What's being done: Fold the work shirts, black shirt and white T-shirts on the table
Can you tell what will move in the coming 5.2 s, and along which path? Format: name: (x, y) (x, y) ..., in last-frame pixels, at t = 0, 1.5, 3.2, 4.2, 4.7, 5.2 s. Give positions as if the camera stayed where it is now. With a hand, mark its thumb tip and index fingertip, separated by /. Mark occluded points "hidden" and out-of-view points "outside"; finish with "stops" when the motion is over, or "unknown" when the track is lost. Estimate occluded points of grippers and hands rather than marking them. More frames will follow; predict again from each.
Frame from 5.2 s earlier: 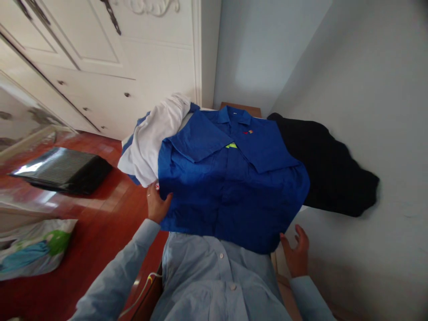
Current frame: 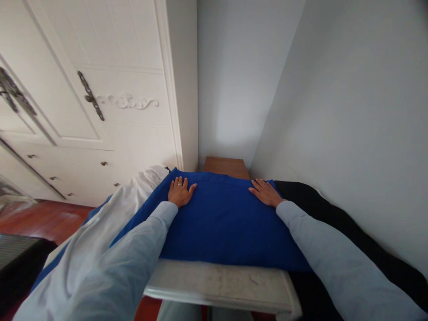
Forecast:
blue collared work shirt: (224, 219) (219, 225) (226, 221) outside (340, 256) (337, 262)
left hand: (194, 185)/(185, 179) (149, 275)/(142, 246) (152, 225)/(149, 211) (256, 192)/(254, 181) unknown
right hand: (250, 189)/(252, 181) (307, 242)/(302, 224) (254, 178)/(255, 176) unknown

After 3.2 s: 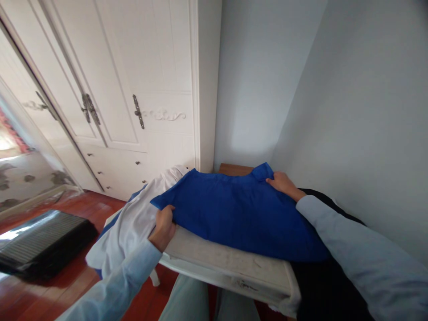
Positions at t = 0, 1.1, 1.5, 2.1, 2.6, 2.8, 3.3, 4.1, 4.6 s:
blue collared work shirt: (235, 211) outside (336, 258) (332, 268) (336, 279) (341, 283) (343, 276) (320, 244) (309, 234)
left hand: (176, 206)/(174, 196) (261, 185)/(259, 176) unknown

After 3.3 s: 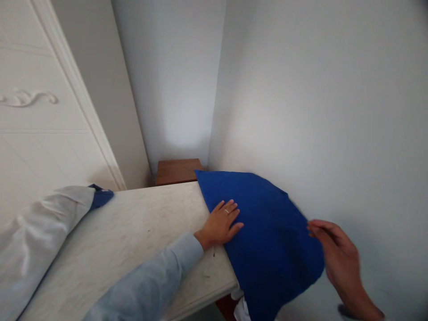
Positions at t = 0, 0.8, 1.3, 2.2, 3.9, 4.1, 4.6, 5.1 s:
blue collared work shirt: (267, 239) (247, 214) (236, 208) (266, 206) stops
white T-shirt with CHINA print: (37, 245) (37, 245) (37, 245) (37, 245) (91, 266) (147, 247) (168, 268) (164, 270)
left hand: (242, 226)/(241, 212) (259, 261)/(255, 232) (258, 261)/(255, 232) (212, 284)/(220, 254) unknown
right hand: (309, 226)/(309, 223) (225, 174)/(228, 177) unknown

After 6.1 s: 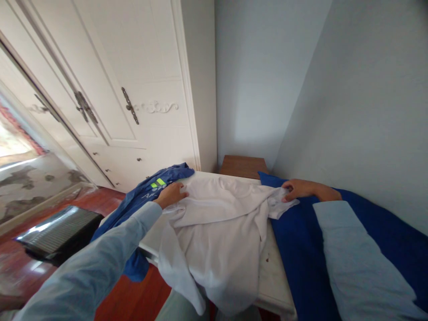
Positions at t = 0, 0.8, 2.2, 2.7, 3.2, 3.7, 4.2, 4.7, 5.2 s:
left hand: (187, 193)/(184, 191) (177, 181)/(171, 179) (168, 176)/(164, 171) (210, 183)/(216, 184) (208, 183)/(210, 180) (211, 176)/(210, 172) (236, 199)/(235, 188) stops
right hand: (284, 201)/(283, 198) (289, 182)/(292, 184) (299, 184)/(291, 181) (254, 192)/(245, 183) unknown

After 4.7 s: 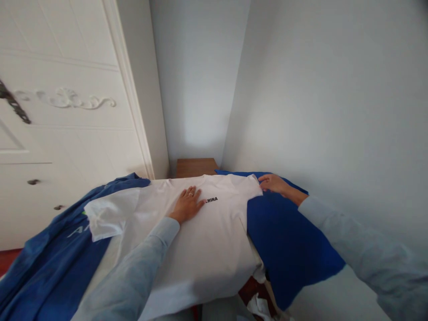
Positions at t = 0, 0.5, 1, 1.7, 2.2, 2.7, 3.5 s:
left hand: (205, 200)/(200, 190) (206, 199)/(201, 190) (205, 200)/(201, 190) (205, 200)/(200, 190) (205, 200)/(201, 190) (197, 199)/(196, 193) outside/(121, 313)
right hand: (260, 189)/(257, 185) (253, 186)/(256, 188) (257, 183)/(260, 185) (263, 193)/(262, 188) (265, 214)/(260, 210) outside/(251, 302) (249, 302)/(245, 286)

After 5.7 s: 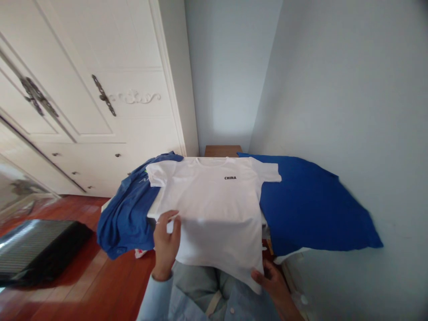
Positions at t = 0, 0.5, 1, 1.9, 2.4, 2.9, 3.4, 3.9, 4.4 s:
white T-shirt with CHINA print: (214, 212) (217, 216) (218, 217) (216, 207) (214, 205) stops
left hand: (178, 217)/(178, 212) (206, 181)/(201, 173) (203, 179)/(199, 172) (198, 176)/(197, 171) (157, 171)/(152, 169) (147, 158)/(148, 158) (157, 166)/(152, 168) (174, 161)/(174, 163) (169, 191)/(171, 187)

